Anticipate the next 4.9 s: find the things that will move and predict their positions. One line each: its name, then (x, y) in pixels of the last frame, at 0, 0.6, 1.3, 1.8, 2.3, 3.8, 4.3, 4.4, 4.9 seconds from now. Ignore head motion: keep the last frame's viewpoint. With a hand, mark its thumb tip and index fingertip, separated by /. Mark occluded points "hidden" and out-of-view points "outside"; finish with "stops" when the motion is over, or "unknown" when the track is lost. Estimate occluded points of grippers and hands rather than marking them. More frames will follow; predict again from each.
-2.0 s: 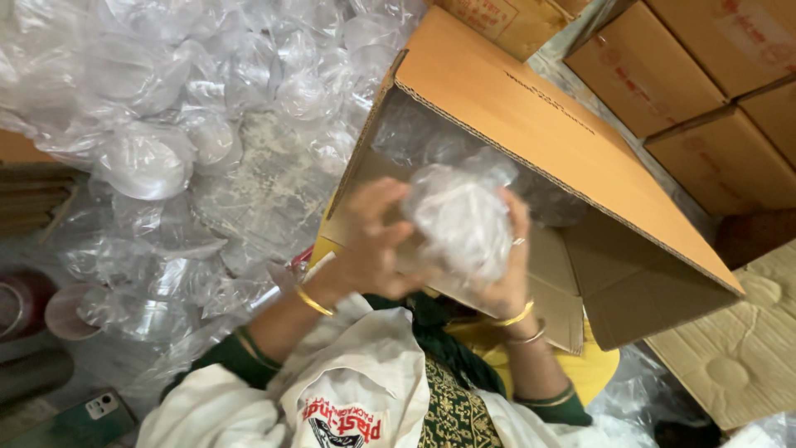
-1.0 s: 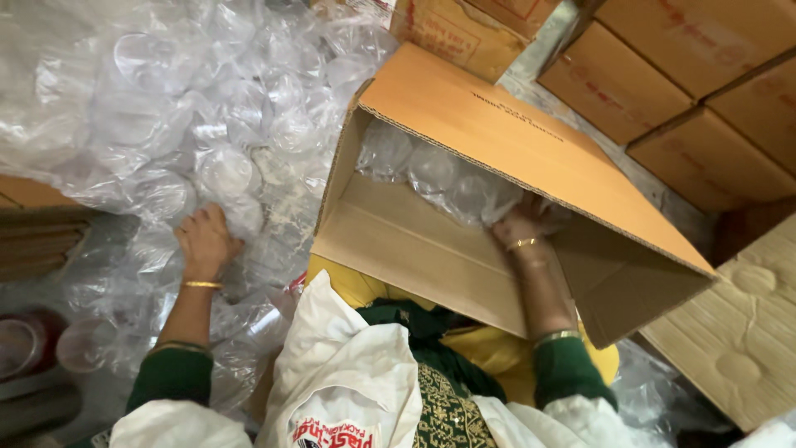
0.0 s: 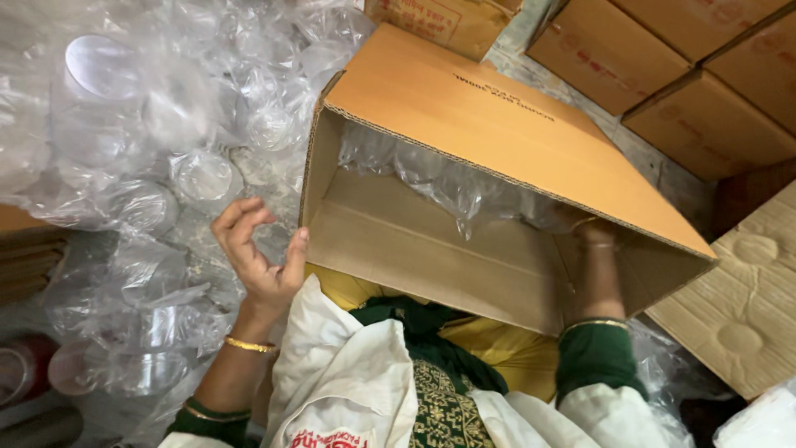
left hand: (301, 229)/(264, 210) (290, 212)/(265, 187) (314, 256)/(306, 208) (313, 275)/(303, 226) (311, 269)/(301, 222) (428, 146)/(369, 109) (411, 131)/(391, 93) (409, 128)/(391, 94) (452, 180)/(453, 146)
right hand: (553, 213)/(566, 189) (509, 196)/(521, 168) (412, 167)/(409, 129) (504, 198)/(522, 162) (475, 181)/(491, 140) (441, 179)/(464, 134) (407, 161)/(416, 149) (416, 168)/(429, 148) (479, 191)/(497, 164)

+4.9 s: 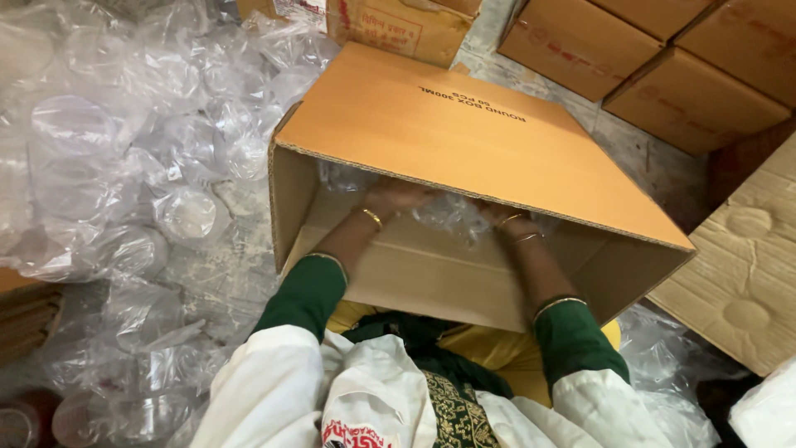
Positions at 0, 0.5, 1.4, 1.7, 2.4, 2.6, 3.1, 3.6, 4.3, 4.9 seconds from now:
bagged round container with whitish lid: hidden hidden (218, 305) (188, 307) (185, 250) (175, 237) (216, 246) (237, 248) (244, 243) (251, 239)
bagged clear round container: hidden hidden (269, 356) (253, 357) (263, 352) (379, 276) (443, 182) (451, 182) (375, 195) (431, 169)
left hand: (438, 186)/(436, 152) (437, 188)/(437, 151) (275, 314)/(255, 285) (235, 284)/(198, 250) (186, 254)/(107, 264) (168, 254)/(91, 270) (211, 260)/(139, 267) (231, 256)/(158, 255) (247, 256)/(175, 251) (252, 253)/(182, 247)
right hand: (467, 193)/(482, 164) (486, 199)/(502, 168) (379, 283)/(371, 272) (295, 373)/(250, 359) (292, 365)/(262, 333) (410, 294)/(423, 237) (431, 137)/(450, 95) (440, 144)/(473, 109) (379, 215)/(390, 168) (444, 130)/(479, 104)

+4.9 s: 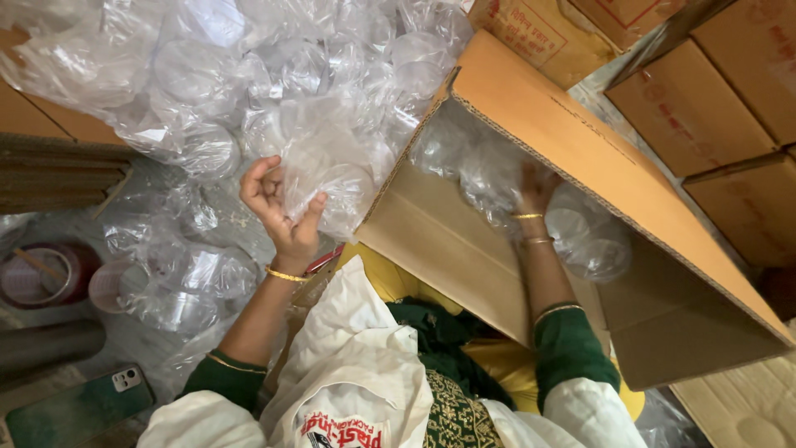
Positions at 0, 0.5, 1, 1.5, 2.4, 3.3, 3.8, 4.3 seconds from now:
bagged round container with whitish lid: (327, 182) (339, 196) (478, 234) (442, 223) (487, 202) hidden hidden hidden
bagged clear round container: hidden hidden (277, 137) (277, 137) (277, 137) (290, 144) (295, 173) (559, 242)
left hand: (322, 195)/(264, 164) (337, 220)/(273, 214) (452, 272)/(443, 231) (423, 247)/(423, 205) (460, 205)/(463, 190) (317, 150)/(300, 119) (327, 206)/(268, 159) (224, 125)/(165, 98)
right hand: (529, 148)/(573, 137) (516, 134)/(542, 121) (506, 134)/(546, 115) (465, 233)/(489, 174) (542, 181)/(578, 164) (524, 229)/(539, 211) (437, 279)/(467, 226) (568, 219)/(635, 221)

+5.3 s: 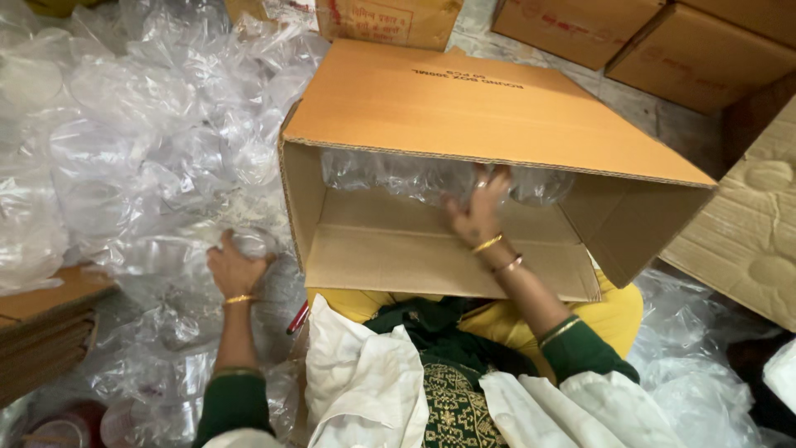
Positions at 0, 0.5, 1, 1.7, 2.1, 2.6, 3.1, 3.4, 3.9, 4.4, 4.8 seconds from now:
bagged clear round container: (236, 253) (201, 234) (296, 262) (540, 180) hidden hidden hidden hidden hidden hidden hidden
bagged clear round container: hidden hidden hidden (245, 299) (245, 299) (245, 299) (257, 301) (262, 301) (332, 286) (385, 352) (401, 335)
left hand: (273, 252)/(220, 227) (232, 248)/(145, 238) (340, 298)/(286, 278) (390, 274)/(371, 230) (355, 293)/(372, 244) (346, 278)/(367, 241) (278, 280)/(257, 257) (283, 265)/(239, 237) (329, 290)/(313, 235) (422, 346)/(431, 322) (420, 324)/(426, 297)
right hand: (443, 193)/(483, 152) (366, 266)/(372, 225) (341, 334)/(372, 258) (560, 143)/(601, 125) (549, 134)/(595, 120) (517, 139)/(560, 115) (490, 167)/(539, 131) (471, 194)/(486, 160) (400, 274)/(389, 222) (456, 214)/(455, 206) (426, 255)/(428, 256)

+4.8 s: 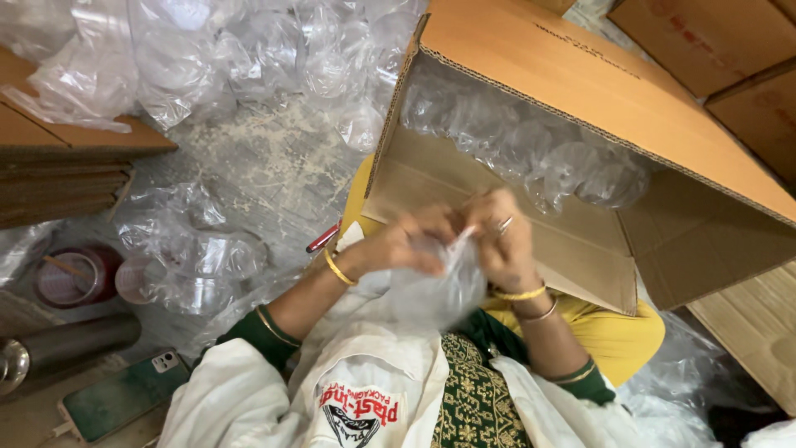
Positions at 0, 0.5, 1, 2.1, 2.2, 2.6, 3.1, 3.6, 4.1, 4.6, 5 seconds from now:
bagged clear round container: (435, 284) (446, 220) (423, 113) hidden hidden hidden hidden hidden hidden hidden hidden
bagged clear round container: (214, 264) (214, 264) (196, 241) (452, 159) (496, 125) (440, 113) (457, 120) (433, 107) hidden hidden hidden
bagged clear round container: hidden hidden hidden hidden hidden (306, 229) (306, 243) (311, 237) (416, 154) (487, 117) (482, 127)
bagged clear round container: hidden hidden hidden (210, 289) (210, 289) (210, 289) (210, 289) (210, 289) (210, 289) (232, 269) (242, 259)
left hand: (442, 283)/(456, 261) (453, 210)/(450, 186) (194, 197)/(129, 172) (370, 196)/(332, 134) (349, 184)/(313, 148) (331, 231)/(304, 189) (331, 248)/(306, 205) (335, 243)/(307, 196) (408, 200)/(359, 129) (259, 274)/(241, 246) (279, 271)/(260, 229)
right hand: (472, 220)/(474, 221) (456, 234)/(473, 169) (424, 120)/(436, 92) (468, 187)/(504, 138) (498, 134)/(526, 110) (453, 80)/(477, 46) (505, 61)/(511, 52) (434, 52)/(495, 25) (408, 206)/(446, 143) (491, 122)/(514, 81) (478, 145)/(506, 110)

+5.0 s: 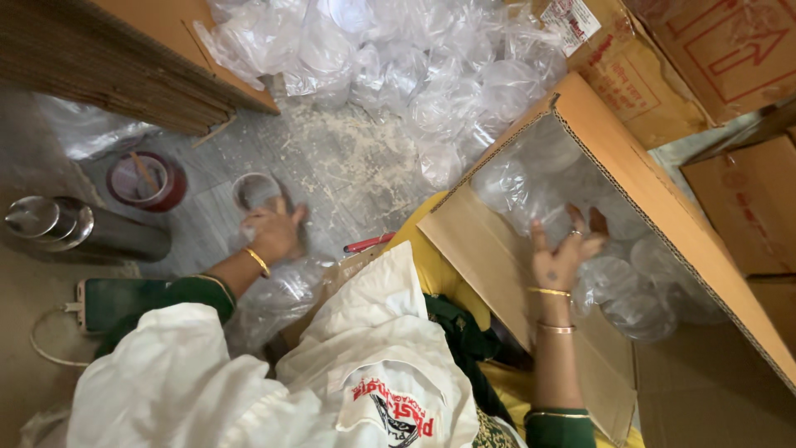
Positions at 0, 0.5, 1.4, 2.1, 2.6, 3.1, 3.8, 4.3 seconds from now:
bagged clear round container: (276, 230) (476, 213) (550, 219) hidden hidden hidden hidden hidden
bagged clear round container: hidden hidden (325, 69) (445, 187) (599, 265) hidden hidden hidden
bagged clear round container: hidden hidden hidden hidden (272, 28) (393, 151) (572, 263) (568, 261)
bagged clear round container: hidden hidden hidden hidden hidden hidden (350, 75) (333, 80)
left hand: (296, 257)/(298, 213) (449, 248)/(472, 188) (344, 82)/(315, 25) (435, 243)/(419, 194) (303, 33)/outside (361, 150)/(358, 113) (412, 173)/(404, 140) (352, 128)/(346, 77)
right hand: (531, 225)/(569, 206) (477, 256)/(498, 213) (576, 182)/(604, 176) (451, 264)/(520, 224) (595, 274)/(624, 256) (522, 268)/(575, 229) (613, 235)/(635, 228) (581, 278)/(618, 275)

